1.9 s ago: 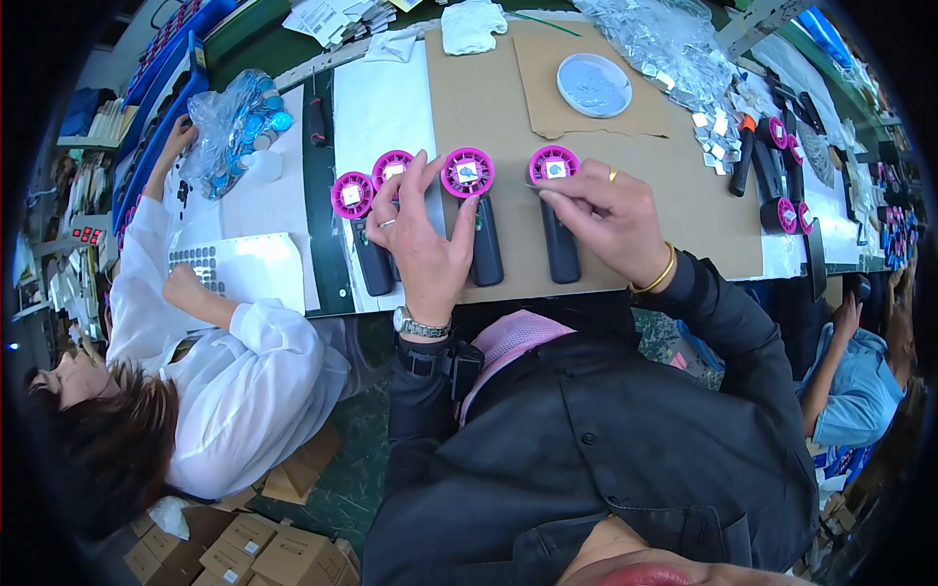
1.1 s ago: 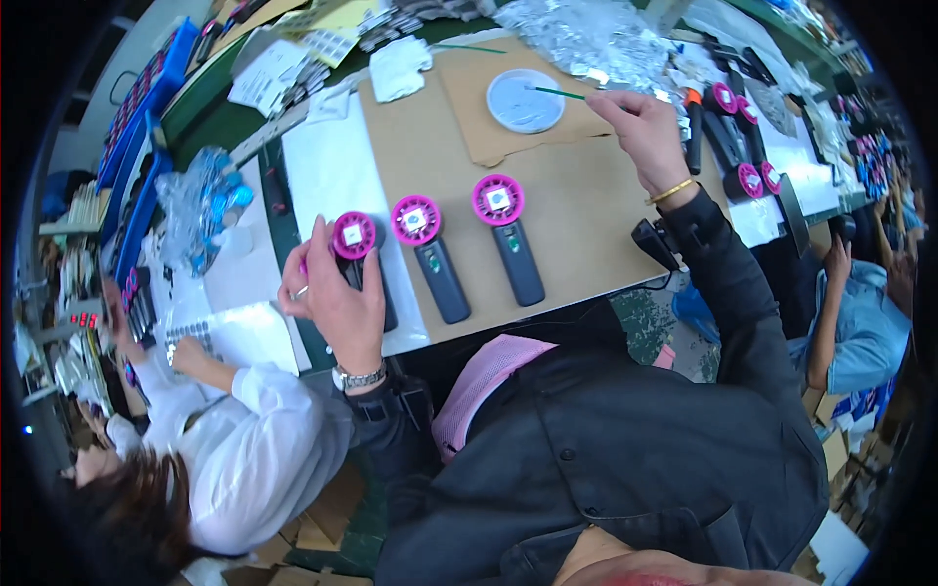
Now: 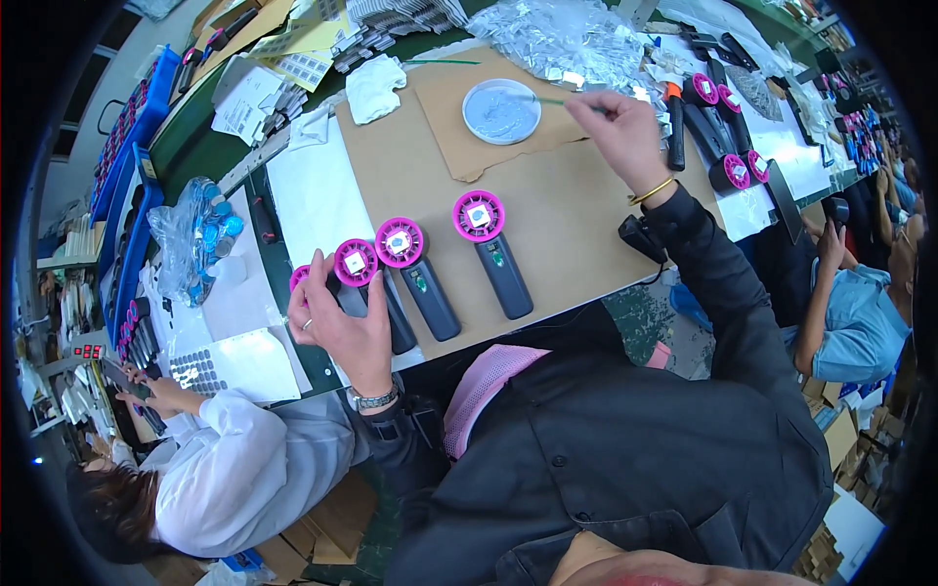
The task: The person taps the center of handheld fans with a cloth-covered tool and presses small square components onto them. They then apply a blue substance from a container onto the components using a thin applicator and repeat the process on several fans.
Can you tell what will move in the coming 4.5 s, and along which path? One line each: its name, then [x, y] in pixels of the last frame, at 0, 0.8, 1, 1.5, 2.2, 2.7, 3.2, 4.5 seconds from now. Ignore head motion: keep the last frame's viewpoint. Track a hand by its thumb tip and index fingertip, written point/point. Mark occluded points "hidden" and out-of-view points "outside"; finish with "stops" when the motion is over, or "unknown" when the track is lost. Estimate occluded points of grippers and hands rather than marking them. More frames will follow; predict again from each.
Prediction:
thin green applicator stick: [548, 101] [537, 111] [544, 104] [497, 95] [389, 255] [385, 271] [387, 266] [505, 105]
pink and black handheld fan: [374, 293] [371, 298] [370, 299] [367, 300] [358, 306] [359, 304] [361, 302] [369, 297]
right hand: [573, 97]/[569, 97] [568, 110]/[566, 115] [575, 104]/[575, 111] [551, 102]/[548, 111] [424, 252]/[412, 238] [449, 277]/[407, 274] [433, 274]/[405, 262] [531, 108]/[528, 110]

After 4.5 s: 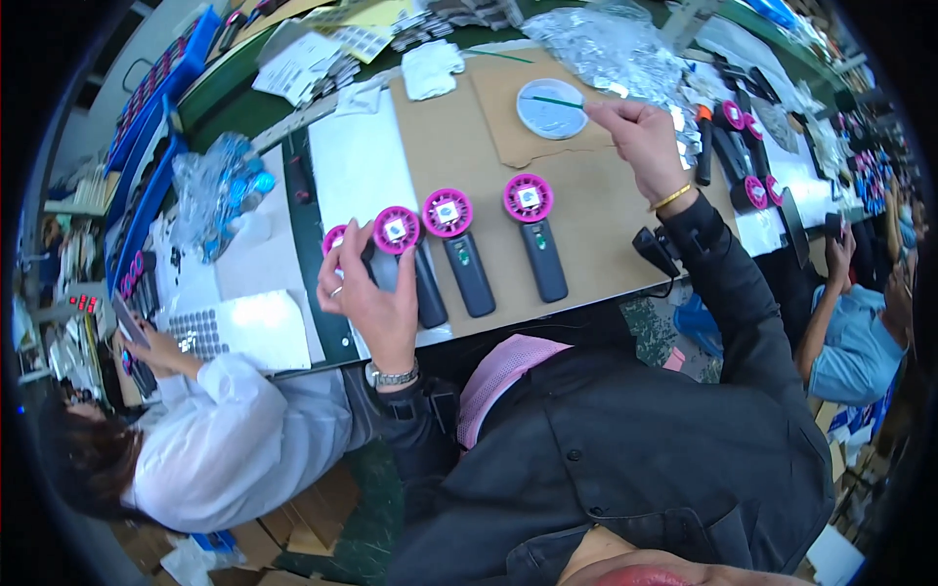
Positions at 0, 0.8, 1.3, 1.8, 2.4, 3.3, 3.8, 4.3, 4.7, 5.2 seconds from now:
thin green applicator stick: [560, 103] [573, 112] [596, 98] [601, 87] [438, 121] [371, 250] [385, 254] [372, 244] [404, 168] [574, 116]
pink and black handheld fan: [343, 252] [343, 252] [343, 252] [343, 252] [343, 252] [351, 283] [353, 282] [354, 281] stops
left hand: [411, 253]/[355, 222] [365, 268]/[318, 245] [365, 267]/[317, 244] [368, 264]/[320, 243] [366, 263]/[317, 242] [372, 258]/[314, 235] [373, 258]/[314, 234] [372, 259]/[313, 237] [372, 264]/[315, 243] [361, 292]/[317, 276]
right hand: [585, 109]/[580, 111] [593, 113]/[590, 116] [619, 105]/[613, 111] [633, 99]/[629, 106] [506, 116]/[493, 123] [421, 259]/[392, 245] [447, 278]/[410, 261] [408, 252]/[392, 236] [457, 173]/[445, 160] [602, 137]/[595, 121]

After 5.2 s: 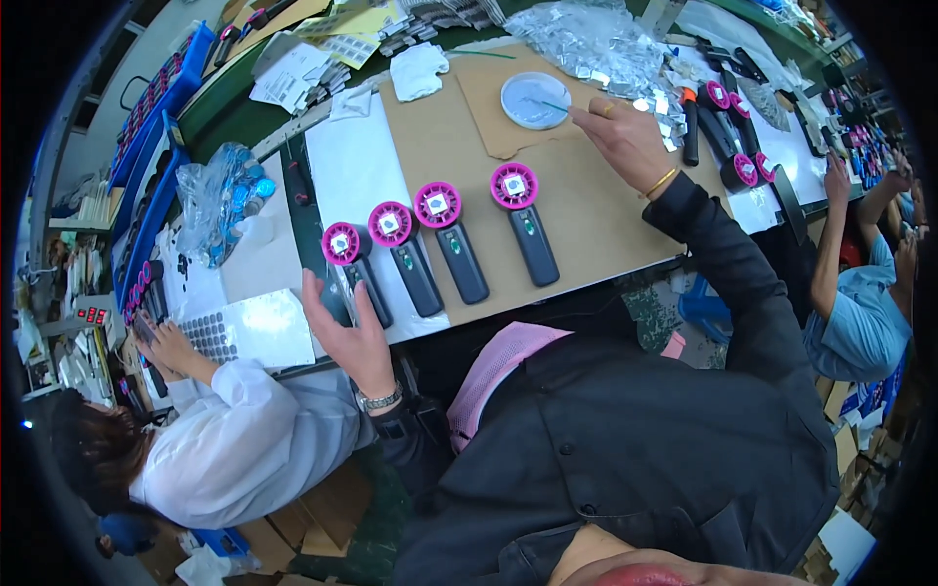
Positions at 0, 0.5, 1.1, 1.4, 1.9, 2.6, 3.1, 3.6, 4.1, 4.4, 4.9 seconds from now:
pink and black handheld fan: [358, 272] [358, 272] [343, 276] [306, 285] [282, 292] stops
pink and black handheld fan: [405, 256] [405, 256] [381, 256] [337, 262] [307, 271] stops
pink and black handheld fan: [451, 240] [451, 240] [451, 240] [375, 269] [344, 283] stops
pink and black handheld fan: [525, 221] [523, 220] [450, 218] [400, 228] [366, 246] [356, 245] stops
pink and black handheld fan: [728, 149] [728, 149] [728, 149] [728, 149] [728, 149] [728, 149] [722, 129] [716, 112] [562, 238] [470, 224] [492, 219]
left hand: [359, 287]/[316, 274] [431, 287]/[390, 276] [404, 276]/[364, 259] [361, 283]/[323, 270] [326, 288]/[291, 277] [597, 190]/[586, 199] [590, 178]/[576, 194] [582, 201]/[561, 199] [548, 265]/[527, 228] [486, 253]/[446, 233] [511, 240]/[448, 205]
right hand: [583, 124]/[575, 109] [530, 256]/[535, 218] [453, 267]/[445, 227] [408, 276]/[394, 239] [403, 286]/[388, 259] [751, 195]/[753, 210] [698, 151]/[704, 131] [715, 130]/[716, 102] [594, 234]/[580, 202] [709, 121]/[717, 113] [709, 132]/[719, 122]

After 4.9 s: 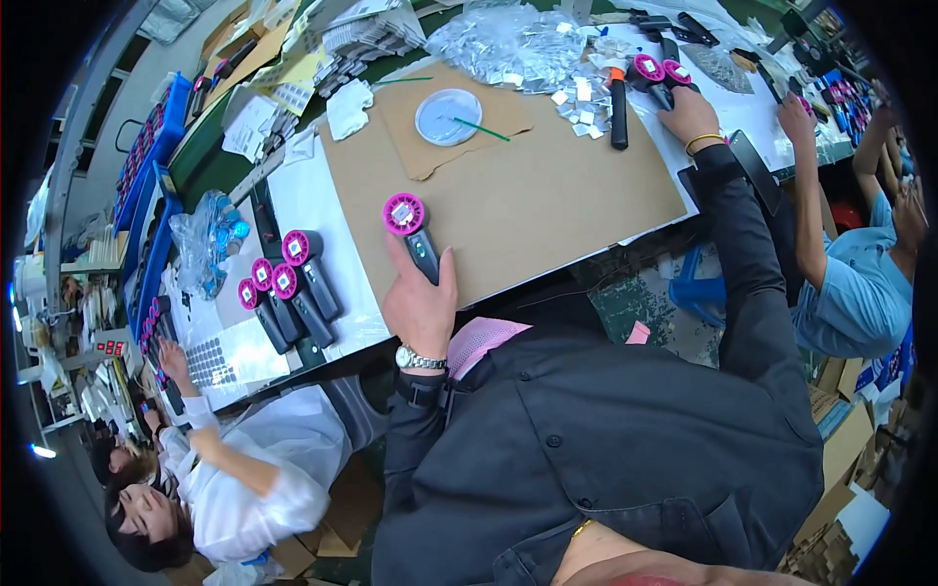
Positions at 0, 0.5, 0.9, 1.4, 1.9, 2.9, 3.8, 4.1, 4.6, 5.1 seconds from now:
thin green applicator stick: [481, 129] [481, 129] [481, 129] [481, 129] [481, 129] [481, 129] [481, 129] [479, 128] [484, 109] [488, 119]
pink and black handheld fan: [416, 240] [418, 244] [406, 251] [377, 246] stops
pink and black handheld fan: [657, 85] [487, 205] [443, 230] [443, 230] [443, 230] [438, 235] [422, 243] stops
pink and black handheld fan: [697, 116] [697, 116] [697, 116] [714, 146] [702, 96] [459, 213] [446, 209] stops
small white square component: hidden hidden hidden hidden hidden [425, 188] [425, 188] [427, 187] [434, 190] [442, 196]
small white square component: hidden [466, 182] [400, 205] stops
left hand: [444, 254]/[383, 232] [437, 254]/[379, 231] [445, 261]/[394, 227] [510, 271]/[481, 227] [506, 280]/[476, 224] [485, 297]/[451, 228] [456, 246]/[425, 203] [454, 222]/[433, 192] [464, 217]/[447, 196] [466, 224]/[450, 208]
right hand: [660, 109]/[671, 97] [504, 236]/[510, 200] [564, 142]/[576, 125] [695, 100]/[713, 94] [711, 115]/[707, 84] [504, 246]/[467, 234] [499, 155]/[496, 124] [495, 147]/[496, 127] [501, 110]/[508, 102] [504, 116]/[513, 115]

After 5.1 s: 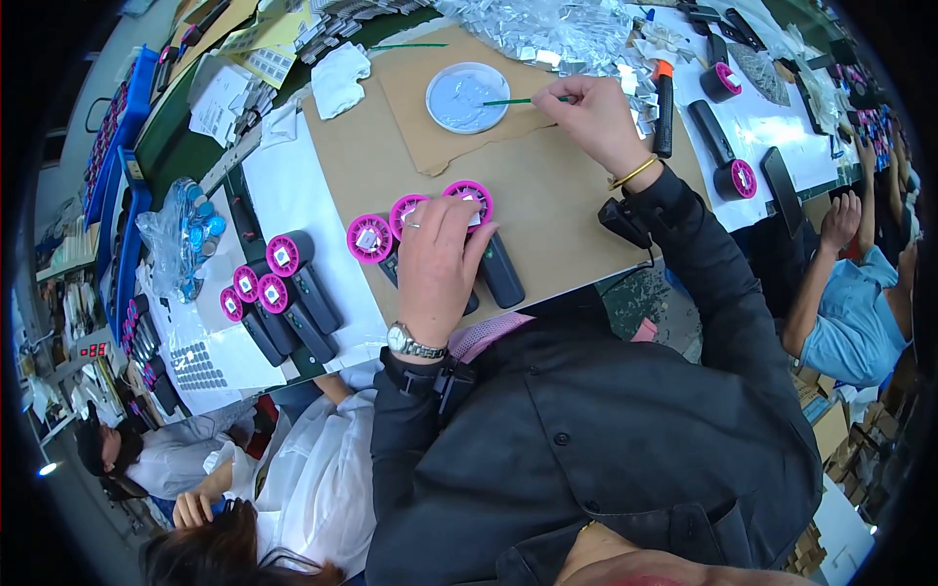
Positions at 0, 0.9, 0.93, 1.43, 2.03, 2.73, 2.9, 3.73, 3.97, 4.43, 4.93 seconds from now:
thin green applicator stick: [516, 101] [526, 80] [526, 78] [537, 106] [511, 204] [513, 204] [525, 205] [540, 206] [518, 127] [543, 99] [522, 92]
left hand: [488, 230]/[470, 212] [471, 238]/[483, 206] [471, 238]/[483, 205] [472, 237]/[479, 207] [477, 230]/[476, 217] [475, 230]/[473, 216] [473, 226]/[469, 216] [461, 224]/[451, 215] [411, 228]/[394, 206] [436, 226]/[428, 212] [438, 238]/[433, 225]
right hand: [535, 99]/[544, 98] [563, 85]/[554, 90] [565, 82]/[555, 86] [598, 114]/[582, 117] [570, 224]/[548, 211] [571, 222]/[552, 211] [572, 218]/[560, 204] [583, 223]/[573, 209] [581, 149]/[580, 140] [577, 107]/[576, 102] [552, 96]/[556, 90]

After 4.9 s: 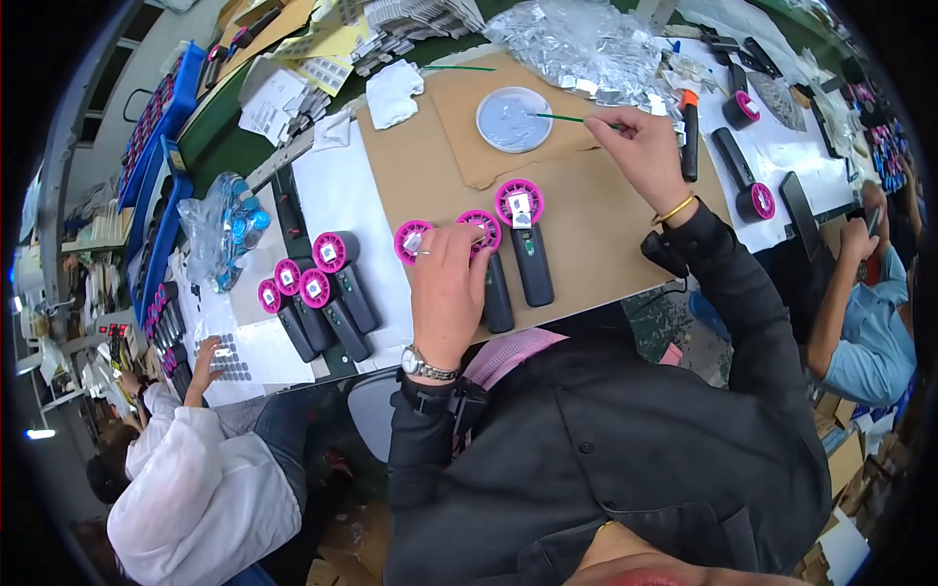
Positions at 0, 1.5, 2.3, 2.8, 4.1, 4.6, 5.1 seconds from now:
thin green applicator stick: [561, 117] [537, 116] [557, 99] [555, 104] [510, 241] [509, 236] [518, 240]
left hand: [480, 248]/[477, 235] [492, 251]/[491, 239] [489, 251]/[488, 236] [486, 257]/[487, 238] [476, 267]/[480, 246] stops
right hand: [588, 122]/[592, 117] [575, 115]/[569, 120] [589, 106]/[583, 113] [598, 107]/[596, 119] [564, 253]/[536, 243] [556, 247]/[539, 234] [568, 246]/[553, 237]

